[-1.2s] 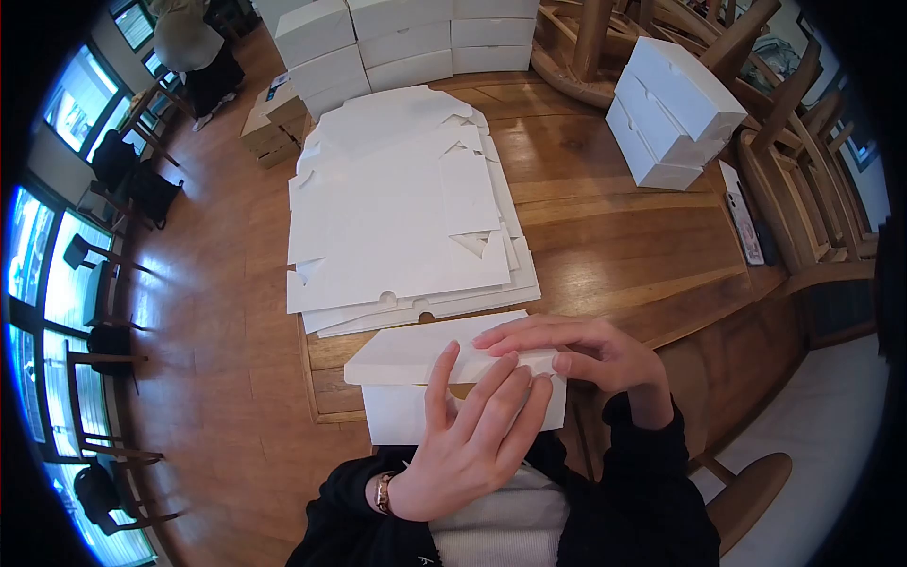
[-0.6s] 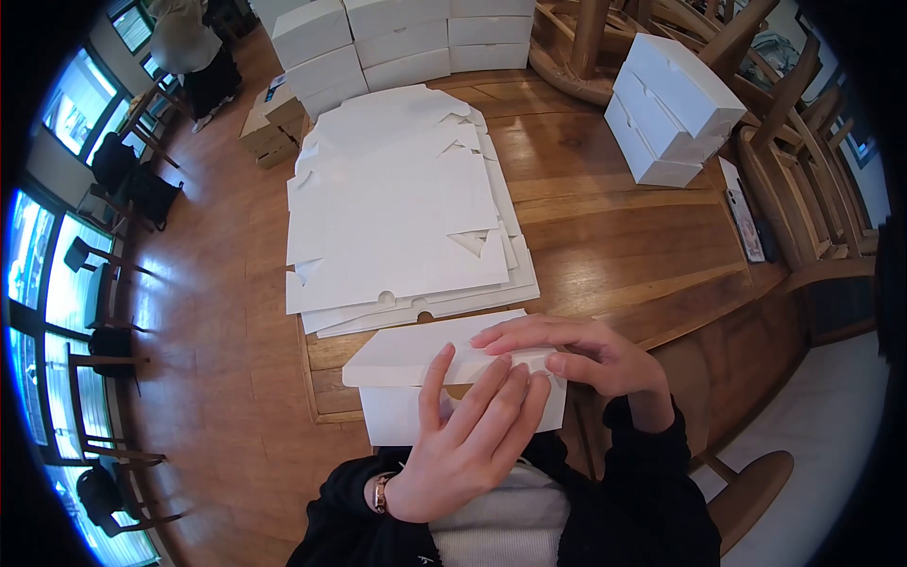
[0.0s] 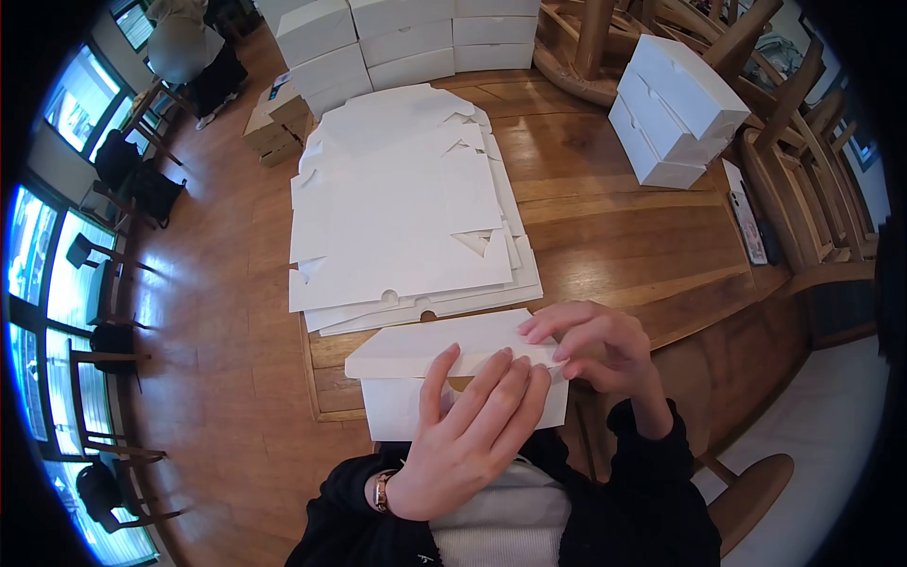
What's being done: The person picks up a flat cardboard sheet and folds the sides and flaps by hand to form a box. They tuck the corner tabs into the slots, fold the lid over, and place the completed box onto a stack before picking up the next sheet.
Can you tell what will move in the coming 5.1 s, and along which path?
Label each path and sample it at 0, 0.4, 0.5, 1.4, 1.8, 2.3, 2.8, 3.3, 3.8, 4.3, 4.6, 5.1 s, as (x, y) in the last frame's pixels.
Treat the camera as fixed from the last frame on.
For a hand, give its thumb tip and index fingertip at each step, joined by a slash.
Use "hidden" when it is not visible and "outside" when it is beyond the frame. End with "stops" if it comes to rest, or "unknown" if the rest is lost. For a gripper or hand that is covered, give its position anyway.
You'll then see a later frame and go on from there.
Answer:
white cardboard box: (451, 374) (455, 371) (455, 372) (437, 377) (437, 380) (422, 378) (417, 380) (418, 382) (414, 379) (417, 380) (422, 389) (406, 405)
left hand: (521, 422)/(532, 372) (526, 424)/(531, 372) (527, 422)/(532, 370) (448, 422)/(389, 365) (441, 419)/(385, 359) (446, 419)/(374, 366) (439, 412)/(358, 359) (439, 411)/(367, 360) (438, 415)/(356, 371) (432, 411)/(363, 354) (441, 446)/(356, 365) (420, 490)/(333, 373)
right hand: (556, 382)/(554, 353) (550, 396)/(550, 358) (547, 396)/(547, 357) (528, 428)/(523, 341) (504, 440)/(493, 343) (464, 430)/(435, 357) (463, 431)/(426, 363) (465, 431)/(425, 360) (462, 432)/(429, 357) (456, 426)/(434, 341) (516, 429)/(493, 331) (520, 443)/(518, 362)

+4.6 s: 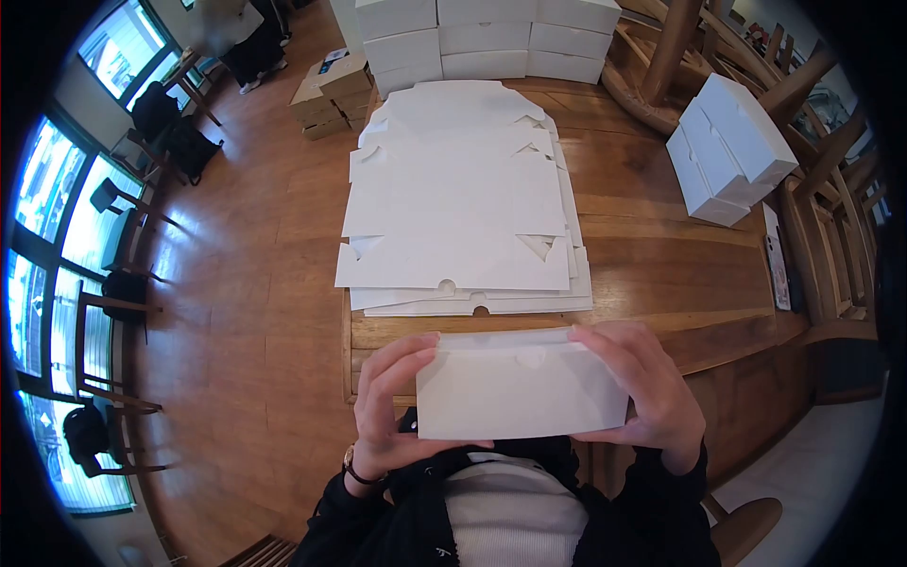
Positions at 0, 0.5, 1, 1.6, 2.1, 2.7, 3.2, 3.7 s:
white cardboard box: (519, 384) (526, 398) (536, 335) (561, 371) (678, 170) (664, 152) stops
left hand: (489, 443)/(423, 351) (480, 486)/(407, 358) (445, 351)/(415, 285) (423, 351)/(404, 306) (488, 397)/(413, 269) (467, 368)/(445, 291) (396, 290)/(368, 242) (386, 269)/(358, 230)
right hand: (568, 433)/(572, 335) (573, 447)/(597, 367) (567, 398)/(601, 331) (592, 407)/(608, 282) (660, 239)/(684, 189) (648, 206)/(654, 157) (530, 297)/(528, 241) (556, 266)/(551, 238)

